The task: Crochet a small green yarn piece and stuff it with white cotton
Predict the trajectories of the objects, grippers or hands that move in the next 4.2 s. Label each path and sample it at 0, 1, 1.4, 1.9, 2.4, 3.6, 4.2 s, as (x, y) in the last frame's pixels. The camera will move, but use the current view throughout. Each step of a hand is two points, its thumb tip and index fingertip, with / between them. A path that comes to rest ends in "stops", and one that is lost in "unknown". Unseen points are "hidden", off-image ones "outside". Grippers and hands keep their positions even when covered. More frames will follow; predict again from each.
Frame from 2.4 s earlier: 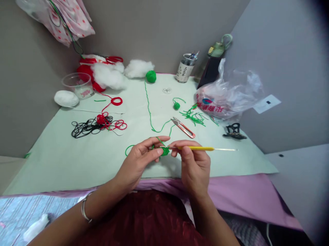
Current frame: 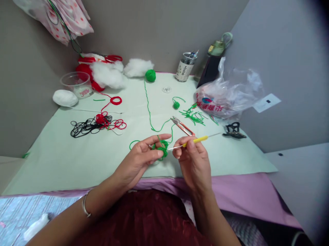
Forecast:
yellow-handled crochet hook: (195, 141) (178, 181) (198, 155) (194, 152) (195, 148) (196, 156) (182, 158)
small green crochet piece: (163, 150) (160, 146) (163, 149) (165, 152) (166, 153) (162, 150) (143, 152)
left hand: (167, 152)/(170, 137) (169, 151)/(168, 134) (169, 149)/(168, 133) (168, 149)/(169, 138) (170, 153)/(171, 139) (168, 154)/(169, 137) (149, 156)/(154, 137)
right hand: (187, 140)/(178, 144) (170, 158)/(163, 152) (174, 149)/(168, 146) (179, 146)/(172, 145) (179, 145)/(172, 145) (174, 148)/(166, 147) (159, 149)/(148, 149)

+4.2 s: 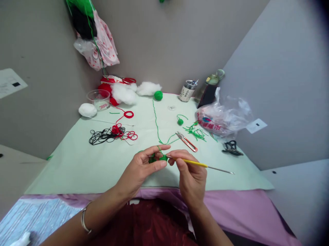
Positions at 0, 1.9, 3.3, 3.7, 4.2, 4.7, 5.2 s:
yellow-handled crochet hook: (195, 163) (168, 149) hidden hidden (229, 160) (212, 174) (211, 170)
small green crochet piece: (163, 159) (146, 148) (230, 158) outside (202, 159) (183, 169) (185, 161)
loose green yarn bundle: hidden (157, 155) (184, 170) (128, 114) (122, 125) stops
left hand: (169, 162)/(171, 147) (146, 142)/(148, 141) (178, 164)/(185, 164) (127, 113)/(128, 111) (171, 148)/(179, 128) (160, 120)/(178, 124) (186, 161)/(190, 151)
right hand: (176, 156)/(169, 155) (188, 213)/(180, 206) (238, 148)/(233, 150) (291, 152)/(281, 150) (209, 151)/(208, 152) (187, 163)/(190, 164) (188, 158)/(191, 159)

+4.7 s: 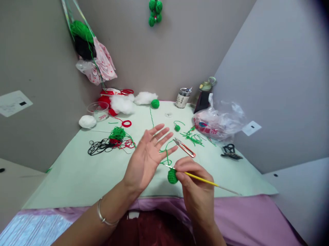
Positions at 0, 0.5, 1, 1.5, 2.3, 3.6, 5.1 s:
yellow-handled crochet hook: (199, 179) (200, 176) (200, 173) (201, 163) (184, 199) (202, 163) (197, 171)
small green crochet piece: (173, 176) (177, 168) (172, 169) stops
left hand: (150, 129)/(166, 132) (177, 167)/(182, 157) (175, 169)/(175, 154) (174, 170)/(175, 154) (175, 167)/(174, 153) (172, 165)/(173, 155) (175, 166)/(176, 157)
right hand: (176, 170)/(179, 170) (179, 165)/(182, 165) (184, 168)/(178, 164) (191, 160)/(182, 164) (175, 175)/(168, 168) (190, 160)/(181, 164) (182, 164)/(176, 164)

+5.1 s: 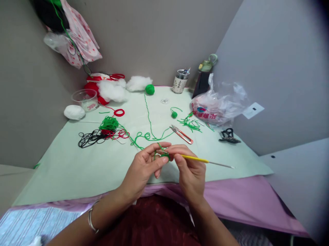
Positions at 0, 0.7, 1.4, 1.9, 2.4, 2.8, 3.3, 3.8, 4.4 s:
yellow-handled crochet hook: (194, 159) (200, 174) (190, 178) (198, 153) (178, 188) (198, 159) (196, 158) (200, 165) (199, 177)
left hand: (169, 155)/(171, 144) (168, 157)/(165, 144) (170, 155)/(168, 141) (169, 156)/(170, 144) (170, 158)/(167, 141) (170, 157)/(168, 141) (169, 156)/(170, 143) (164, 157)/(166, 144) (164, 158)/(168, 146)
right hand: (178, 152)/(170, 153) (176, 162)/(166, 161) (170, 159)/(164, 155) (180, 150)/(172, 151) (168, 164)/(161, 158) (176, 153)/(167, 153) (179, 152)/(172, 153) (177, 159)/(169, 160) (175, 164)/(167, 163)

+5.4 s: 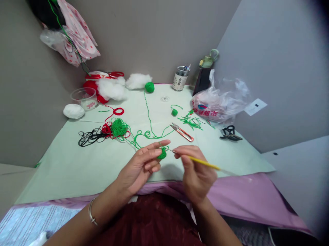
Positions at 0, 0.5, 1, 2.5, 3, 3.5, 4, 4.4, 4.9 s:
yellow-handled crochet hook: (204, 163) (200, 147) (202, 162) (202, 151) (210, 158) (200, 165) (201, 147) (180, 183) (204, 152)
left hand: (166, 151)/(170, 142) (166, 156)/(168, 143) (165, 157)/(166, 145) (166, 155)/(167, 144) (167, 153)/(170, 142) (168, 151)/(170, 142) (169, 153)/(170, 141) (171, 156)/(168, 140) (171, 156)/(169, 138)
right hand: (180, 154)/(172, 152) (185, 148)/(175, 151) (179, 157)/(171, 156) (184, 150)/(175, 152) (184, 154)/(176, 153) (179, 154)/(172, 151) (187, 148)/(178, 150) (171, 161)/(163, 155) (186, 149)/(176, 150)

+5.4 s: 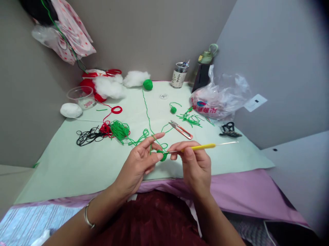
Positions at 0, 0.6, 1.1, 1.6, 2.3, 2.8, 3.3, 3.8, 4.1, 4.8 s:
yellow-handled crochet hook: (201, 147) (199, 153) (203, 149) (201, 147) (208, 152) (200, 150) (203, 148) (206, 152) (190, 170) (196, 144)
left hand: (167, 154)/(164, 134) (169, 153)/(167, 136) (166, 150)/(167, 140) (166, 152)/(168, 141) (166, 149)/(167, 137) (170, 154)/(166, 132) (167, 153)/(165, 134) (168, 150)/(168, 137) (170, 152)/(167, 138) (170, 154)/(171, 141)
right hand: (186, 147)/(175, 150) (179, 149)/(171, 150) (181, 148)/(173, 148) (184, 147)/(175, 149) (186, 149)/(177, 149) (181, 147)/(172, 146) (186, 148)/(176, 150) (185, 150)/(175, 150) (170, 156)/(163, 152) (185, 144)/(177, 148)

